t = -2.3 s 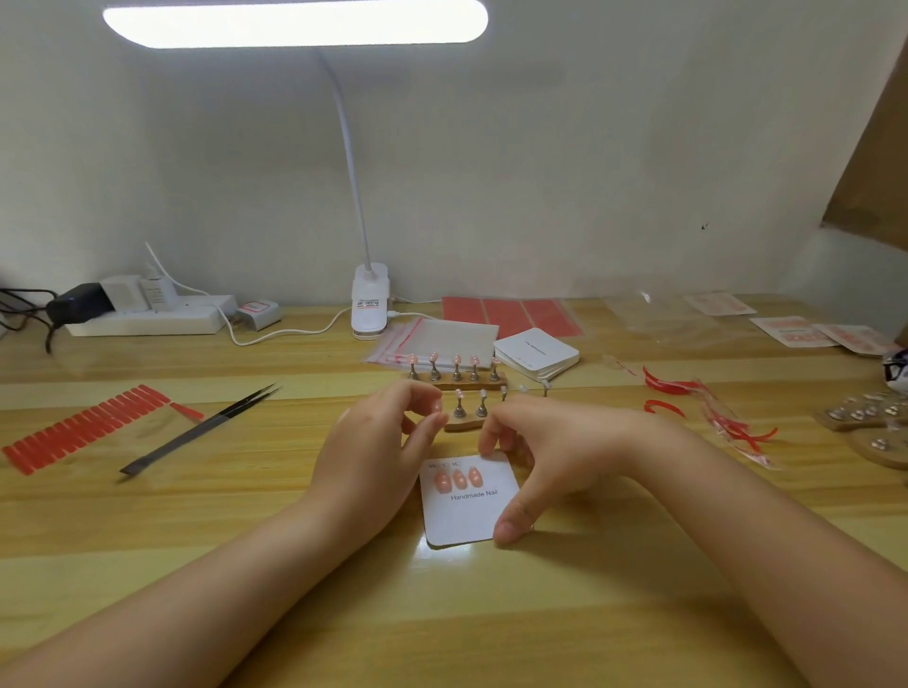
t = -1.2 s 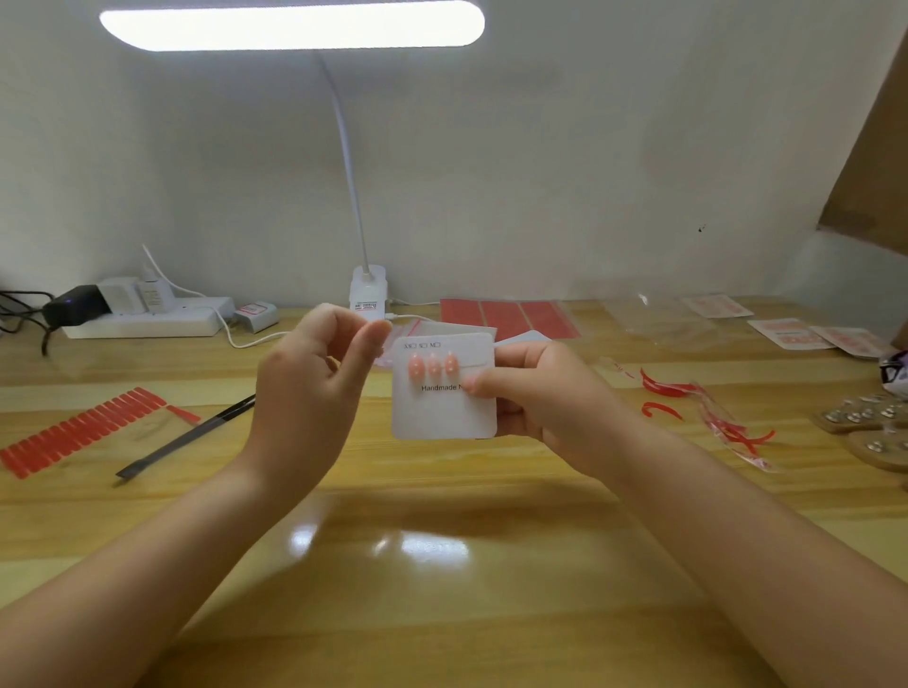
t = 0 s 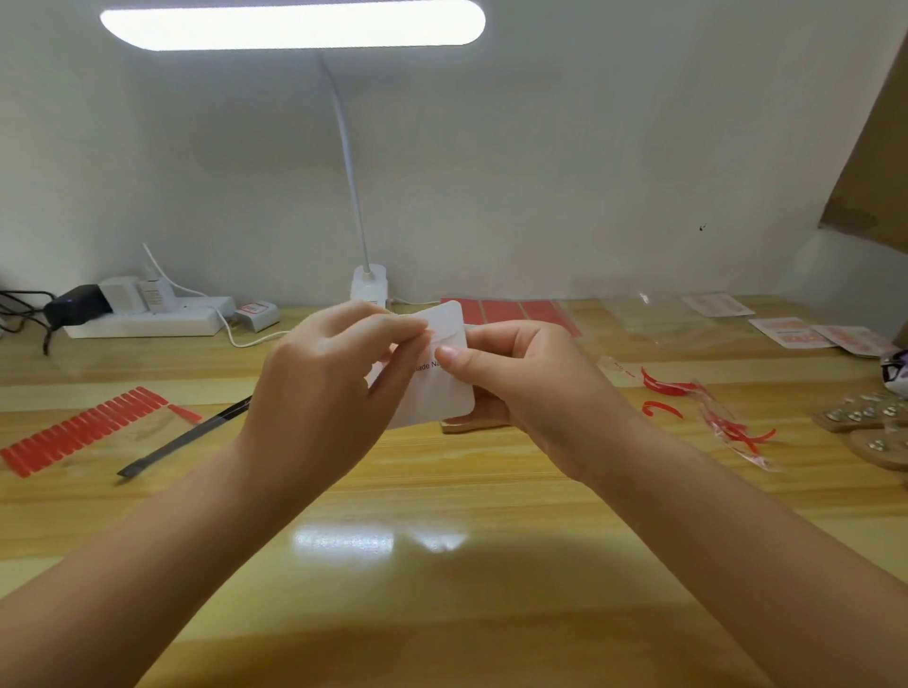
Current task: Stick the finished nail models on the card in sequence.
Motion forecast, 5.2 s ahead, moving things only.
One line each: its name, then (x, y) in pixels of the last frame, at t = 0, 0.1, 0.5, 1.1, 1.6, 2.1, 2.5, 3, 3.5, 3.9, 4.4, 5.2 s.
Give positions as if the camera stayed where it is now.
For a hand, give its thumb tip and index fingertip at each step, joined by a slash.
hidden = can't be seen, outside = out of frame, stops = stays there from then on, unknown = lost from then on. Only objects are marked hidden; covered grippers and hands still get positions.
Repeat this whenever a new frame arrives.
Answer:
white Handmade Nail card: (423, 365) (418, 360) (404, 354) (407, 353) (422, 343) (408, 354) (408, 354) (412, 347) (408, 351) (408, 351) (420, 339) (452, 351)
pink press-on nail: hidden hidden (425, 327) (430, 329) (449, 318) (445, 320) (442, 321) (438, 323) (431, 324) (431, 324) (445, 313) (479, 327)
left hand: (416, 334)/(415, 327) (415, 332)/(412, 329) (422, 323)/(408, 328) (421, 328)/(416, 320) (395, 299)/(383, 278) (428, 328)/(418, 315) (420, 329)/(419, 320) (433, 322)/(416, 293) (424, 320)/(417, 314) (421, 319)/(416, 312) (429, 341)/(432, 292) (420, 322)/(426, 330)
right hand: (439, 353)/(419, 357) (438, 354)/(418, 352) (436, 357)/(408, 347) (437, 356)/(414, 345) (454, 335)/(430, 337) (446, 343)/(415, 343) (448, 343)/(415, 350) (456, 339)/(428, 338) (448, 341)/(418, 344) (447, 340)/(417, 346) (462, 333)/(429, 337) (474, 327)/(459, 336)

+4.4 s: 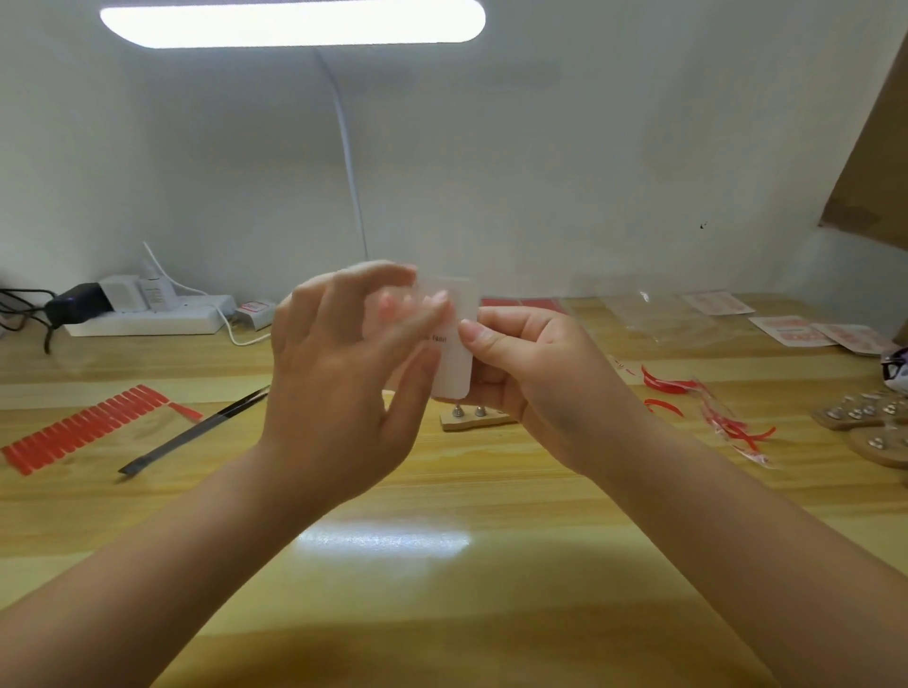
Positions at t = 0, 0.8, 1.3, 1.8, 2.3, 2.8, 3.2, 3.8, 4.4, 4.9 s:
white Handmade Nail card: (420, 336) (452, 349) (453, 356) (437, 377) (449, 468) (447, 477) stops
pink press-on nail: (445, 311) (479, 325) (482, 329) (466, 364) (472, 447) (470, 458) stops
left hand: (429, 338)/(432, 289) (420, 320)/(426, 328) (420, 327)/(426, 338) (414, 342)/(406, 320) (440, 432)/(422, 415) (432, 415)/(435, 377) (438, 426)/(445, 368) (450, 432)/(453, 377) (444, 402)/(448, 373) (449, 405)/(442, 397)
right hand: (463, 331)/(430, 335) (474, 325)/(460, 333) (476, 325)/(462, 347) (479, 328)/(468, 401) (463, 400)/(519, 453) (471, 410)/(480, 424) (462, 404)/(465, 419) (462, 400)/(467, 412) (462, 403)/(461, 408) (451, 408)/(443, 401)

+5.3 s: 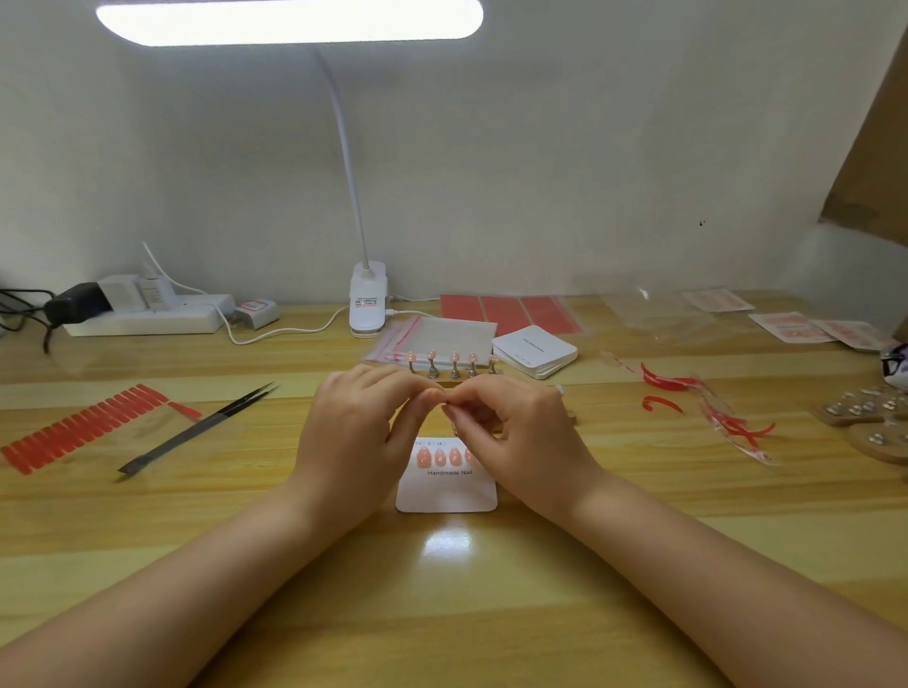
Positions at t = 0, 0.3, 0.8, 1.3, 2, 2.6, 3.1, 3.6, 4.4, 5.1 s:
small pink press-on nail: (440, 394) (448, 390) (445, 390) (444, 385) (448, 396) (445, 391) (449, 406) (445, 405) (447, 395) (428, 360)
small metal nail holder peg: hidden hidden (451, 394) (456, 385) (463, 410) hidden hidden hidden hidden (469, 417)
left hand: (439, 390)/(437, 398) (452, 396)/(455, 378) (443, 401)/(437, 391) (441, 390)/(436, 381) (447, 401)/(436, 396) (443, 412)/(443, 401) (454, 421)/(440, 389) (455, 408)/(440, 396) (442, 398)/(447, 382) (426, 370)/(424, 341)
right hand: (452, 404)/(444, 401) (455, 402)/(450, 402) (452, 403)/(451, 408) (461, 391)/(462, 403) (462, 404)/(463, 420) (449, 384)/(439, 416) (448, 403)/(443, 416) (448, 405)/(439, 412) (450, 399)/(437, 410) (448, 442)/(480, 443)

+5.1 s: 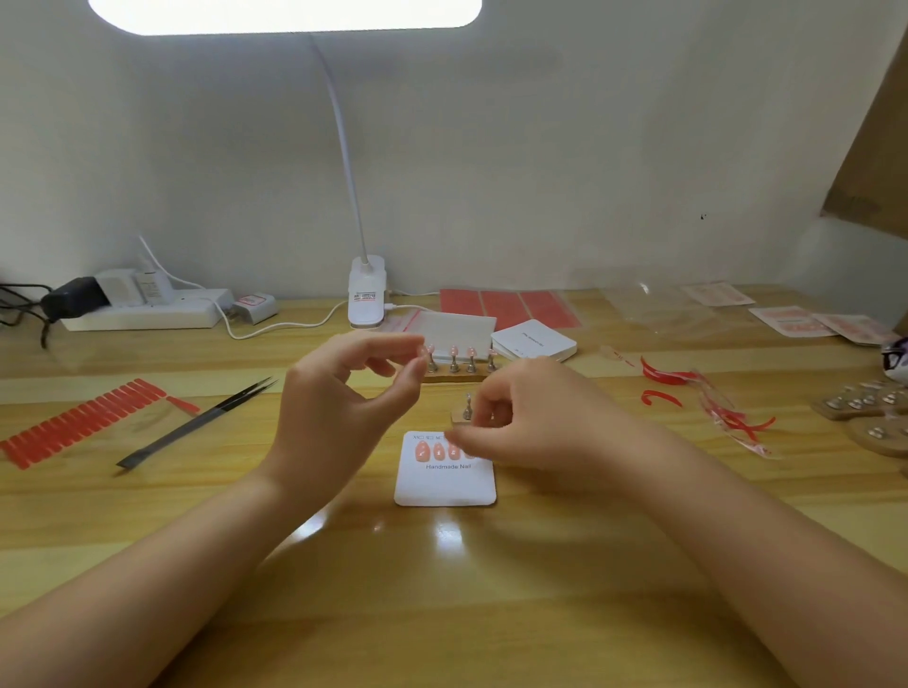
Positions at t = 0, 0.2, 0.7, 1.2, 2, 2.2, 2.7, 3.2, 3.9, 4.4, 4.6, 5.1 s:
white Handmade Nail card: (445, 468) (445, 468) (443, 478) (443, 482) (418, 349) (425, 318) (404, 347) stops
pink press-on nail: (470, 452) (470, 452) (464, 457) (463, 459) (446, 327) (453, 300) hidden hidden hidden hidden hidden hidden
small pink press-on nail: (426, 353) (430, 352) (427, 396) (404, 359) (362, 290) (389, 283) (432, 309) (437, 316) stops
left hand: (424, 363)/(422, 335) (427, 359)/(423, 333) (433, 399)/(430, 388) (424, 397)/(423, 387) (357, 293)/(353, 280) (379, 290)/(372, 275) (418, 318)/(414, 300) (430, 325)/(428, 306) (433, 328)/(436, 300) (437, 326)/(420, 309) (422, 315)/(419, 309) (434, 324)/(437, 316)
right hand: (447, 436)/(479, 437) (465, 516)/(471, 435) (470, 524)/(463, 435) (469, 518)/(454, 430) (456, 366)/(450, 349) (461, 344)/(457, 317) (441, 363)/(428, 342) (441, 364)/(420, 344) (443, 363)/(421, 346) (441, 360)/(420, 343) (437, 362)/(416, 345) (439, 354)/(423, 336)

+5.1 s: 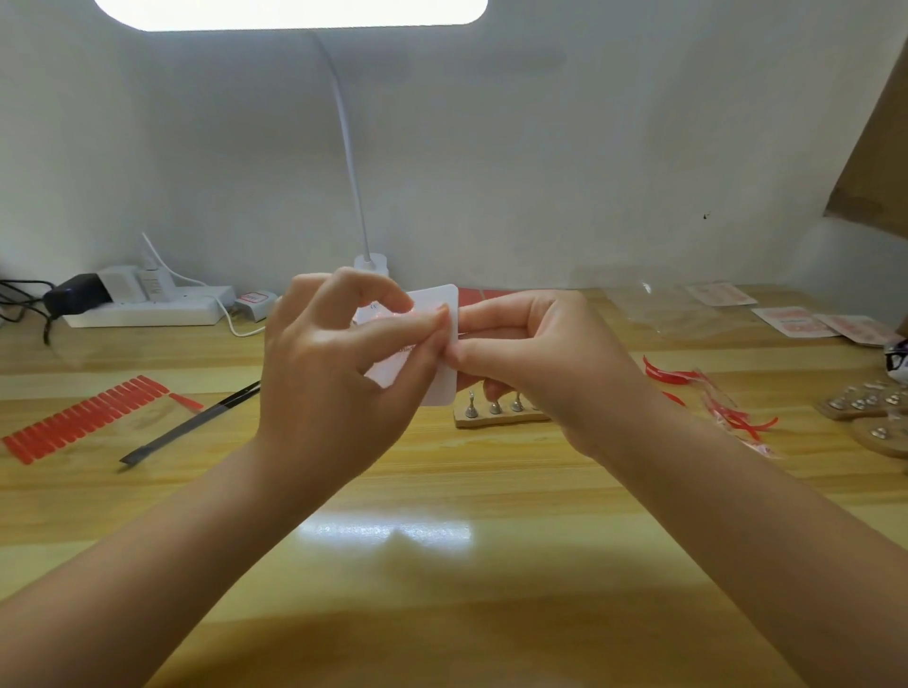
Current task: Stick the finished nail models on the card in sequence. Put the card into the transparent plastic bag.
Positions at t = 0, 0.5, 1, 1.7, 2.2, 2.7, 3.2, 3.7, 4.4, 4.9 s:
white Handmade Nail card: (407, 346) (421, 331) (436, 338) (443, 355) (442, 407) (455, 468) stops
pink press-on nail: hidden (449, 304) (464, 316) (470, 331) (465, 388) (481, 453) (472, 444) stops
small pink press-on nail: (443, 314) (464, 305) (478, 315) (486, 329) (478, 389) (494, 456) (483, 442) hidden hidden (483, 442)
small metal nail holder peg: (471, 410) (471, 410) (471, 410) (471, 410) (471, 410) (471, 410) (466, 393) stops
wooden nail stand base: (511, 417) (511, 417) (511, 417) (511, 417) (511, 417) (509, 415) (507, 400) stops
sheet of red adhesive strips: (85, 418) (85, 418) (85, 418) (85, 418) (85, 418) (85, 418) (85, 418) (92, 414) (97, 410) (232, 272)
left hand: (439, 322)/(442, 313) (383, 284)/(403, 294) (406, 300)/(414, 306) (412, 322)/(423, 327) (410, 372)/(410, 351) (440, 419)/(436, 408) (437, 409)/(420, 411) (183, 369)/(142, 387) (180, 378)/(105, 421) (265, 209)/(272, 271)
right hand: (444, 352)/(428, 333) (463, 342)/(455, 326) (473, 315)/(463, 335) (482, 324)/(470, 340) (507, 371)/(508, 343) (523, 409)/(515, 373) (523, 391)/(523, 334) (490, 415)/(498, 421) (491, 424)/(485, 417) (475, 367)/(475, 364)

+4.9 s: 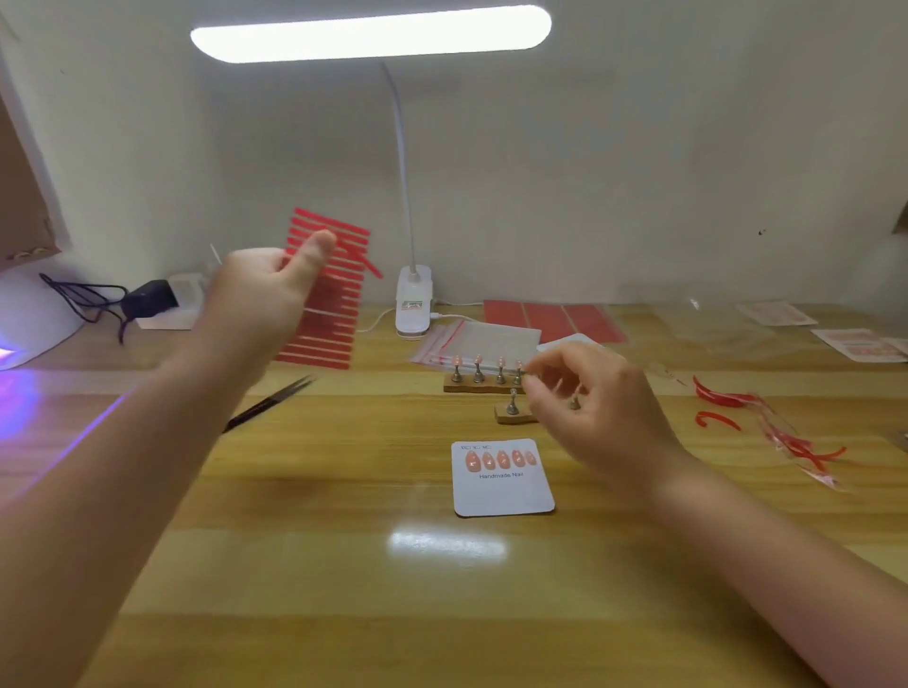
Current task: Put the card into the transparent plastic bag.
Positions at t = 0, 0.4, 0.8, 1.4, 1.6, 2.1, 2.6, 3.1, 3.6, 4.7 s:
sheet of red adhesive strips: (321, 289) (448, 361) (464, 373) (482, 399) (479, 402) (492, 378) (471, 321) (530, 321) (454, 329) (208, 395)
single red adhesive strip: hidden hidden hidden (495, 321) (504, 325) (447, 169) (402, 180) (549, 222) (391, 182) (305, 284)
left hand: (330, 226)/(332, 283) (456, 292)/(451, 341) (454, 296)/(467, 319) (476, 324)/(472, 299) (482, 326)/(479, 315) (458, 259)/(421, 166) (491, 358)/(415, 196) (512, 390)/(509, 232) (439, 312)/(367, 168) (301, 305)/(292, 263)
right hand: (524, 381)/(523, 378) (494, 347)/(498, 333) (509, 334)/(524, 321) (503, 333)/(501, 350) (505, 333)/(501, 349) (527, 325)/(522, 341) (501, 346)/(512, 343) (513, 318)/(518, 323) (510, 328)/(497, 361) (510, 430)/(543, 435)

